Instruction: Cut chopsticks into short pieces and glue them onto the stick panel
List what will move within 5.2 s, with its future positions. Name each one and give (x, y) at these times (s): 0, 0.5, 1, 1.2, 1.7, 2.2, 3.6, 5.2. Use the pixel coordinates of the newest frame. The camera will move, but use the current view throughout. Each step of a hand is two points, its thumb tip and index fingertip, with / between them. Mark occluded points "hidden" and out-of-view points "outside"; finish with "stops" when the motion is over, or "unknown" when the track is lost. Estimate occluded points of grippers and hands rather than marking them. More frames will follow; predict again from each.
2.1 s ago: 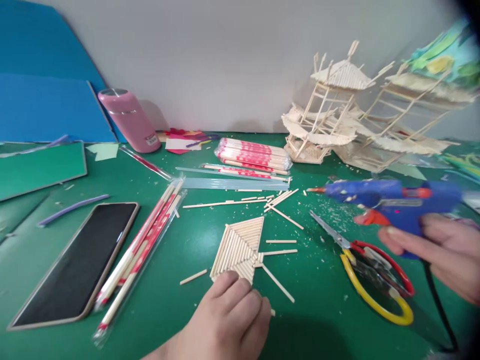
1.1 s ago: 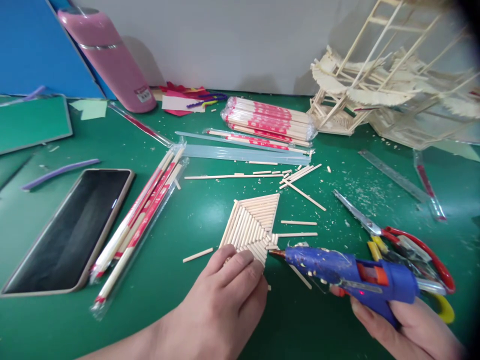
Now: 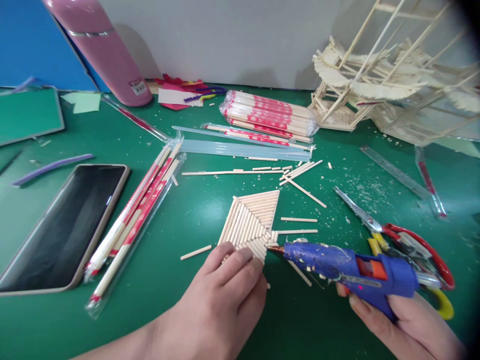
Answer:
blue hot glue gun: (360, 273) (357, 275) (355, 274) (357, 274) (359, 274) (364, 274) (368, 275) (387, 205)
right hand: (353, 296)/(346, 287) (349, 297)/(343, 285) (350, 302)/(343, 283) (350, 297)/(345, 281) (347, 296)/(342, 281) (353, 298)/(346, 282) (356, 299)/(352, 278) (394, 220)/(391, 214)

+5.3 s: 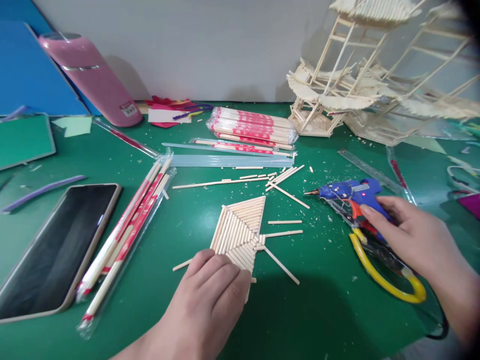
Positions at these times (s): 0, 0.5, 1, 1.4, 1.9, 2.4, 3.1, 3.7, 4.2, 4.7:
tiny chopstick piece: (253, 281) (253, 281) (257, 271) (260, 264) (263, 255) (260, 253) stops
left hand: (242, 290)/(255, 282) (250, 279)/(262, 277) (260, 278)/(270, 287) (258, 279)/(266, 288) (248, 262)/(255, 265) (247, 260)/(255, 268) (247, 260)/(253, 268) (247, 259)/(255, 265) (247, 254)/(254, 264) (250, 264)/(256, 264)
right hand: (364, 210)/(368, 201) (287, 256)/(280, 253) (277, 285)/(267, 284) (276, 283)/(267, 285) (276, 257)/(270, 260) (273, 255)/(264, 257) (272, 255)/(262, 256) (270, 253)/(266, 247) (270, 254)/(267, 245) (275, 256)/(269, 255)

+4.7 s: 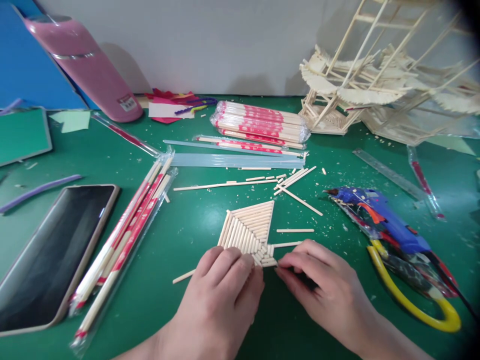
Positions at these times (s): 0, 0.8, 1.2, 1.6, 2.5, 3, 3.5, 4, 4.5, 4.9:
left hand: (259, 280)/(265, 279) (259, 279)/(263, 280) (258, 280)/(264, 278) (268, 295)/(275, 274) (269, 294)/(273, 270) (270, 295)/(274, 270) (233, 276)/(243, 265) (206, 256)/(213, 244) (229, 274)/(247, 261) (209, 256)/(223, 243)
right hand: (285, 270)/(280, 269) (281, 267)/(277, 272) (286, 271)/(280, 270) (292, 269)/(285, 269) (284, 267)/(279, 271) (284, 266)/(280, 272) (345, 254)/(359, 271) (354, 225)/(349, 230) (313, 244)/(301, 240) (308, 241)/(302, 246)

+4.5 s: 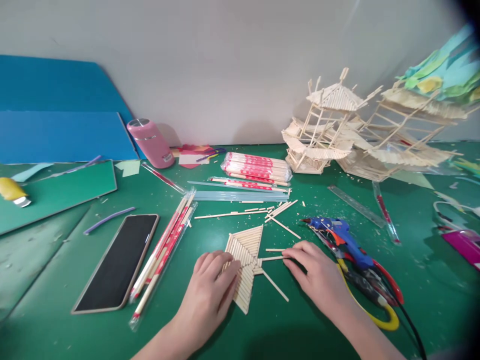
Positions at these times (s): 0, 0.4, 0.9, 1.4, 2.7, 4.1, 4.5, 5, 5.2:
short chopstick piece: hidden hidden (203, 280) (222, 298) (263, 276) stops
left hand: (232, 275)/(244, 267) (221, 263)/(229, 254) (202, 279)/(206, 280) (223, 296)/(228, 304) (246, 281)/(255, 283) (250, 283)/(259, 279) (250, 282)/(259, 276) (245, 279)/(251, 283) (244, 279)/(250, 283)
right hand: (290, 259)/(283, 256) (287, 257)/(284, 261) (296, 263)/(299, 264) (292, 291)/(289, 292) (276, 279)/(267, 275) (274, 275)/(267, 272) stops

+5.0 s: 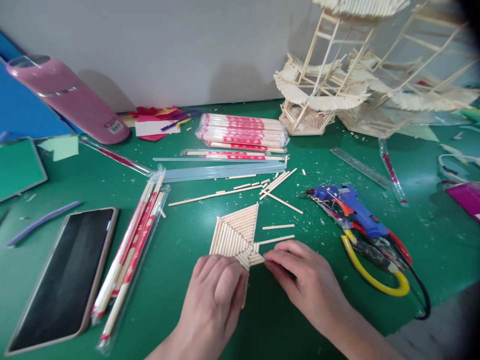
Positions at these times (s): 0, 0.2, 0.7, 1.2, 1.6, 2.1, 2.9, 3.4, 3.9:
red and yellow handled scissors: (364, 247) (364, 247) (364, 247) (364, 247) (364, 247) (364, 247) (362, 242) (360, 237) (358, 238)
short chopstick piece: (260, 260) (260, 261) (259, 264) (257, 266) (262, 275) (271, 273) (294, 268) hidden (279, 205)
left hand: (239, 276)/(247, 280) (239, 276)/(247, 280) (238, 275)/(247, 278) (241, 275)/(248, 277) (238, 280)/(250, 275) (266, 292)/(277, 285) (273, 261)/(275, 272) (263, 206)/(268, 212) (270, 209)/(279, 215)
right hand: (273, 261)/(262, 260) (274, 261)/(263, 260) (274, 260)/(263, 260) (273, 261)/(263, 264) (276, 266)/(268, 274) (286, 285)/(274, 290) (379, 254)/(374, 237) (370, 217)/(371, 207) (375, 259)/(368, 230)

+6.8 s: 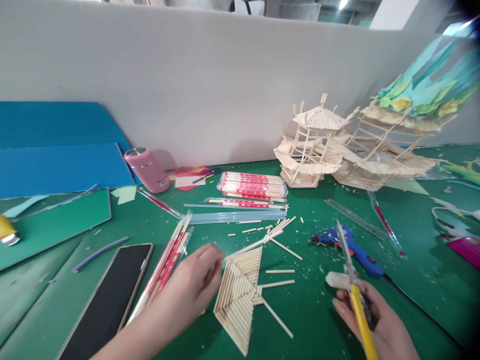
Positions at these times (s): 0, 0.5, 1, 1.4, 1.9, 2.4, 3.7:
red and yellow handled scissors: (354, 290) (363, 300) (369, 303) stops
long bare chopstick: (245, 249) (269, 278) (323, 307) (314, 309) (309, 304) (310, 301) (311, 309)
left hand: (219, 264)/(220, 272) (274, 326)/(285, 350) outside (249, 324)/(260, 324) (248, 317)/(256, 312) (253, 308)/(260, 306) (160, 290)/(147, 314)
right hand: (337, 300)/(343, 283) (367, 318)/(367, 290) (322, 314)/(302, 296) (299, 315)/(287, 310) (297, 311)/(283, 304) (300, 306)/(289, 298) (297, 313)/(284, 306)

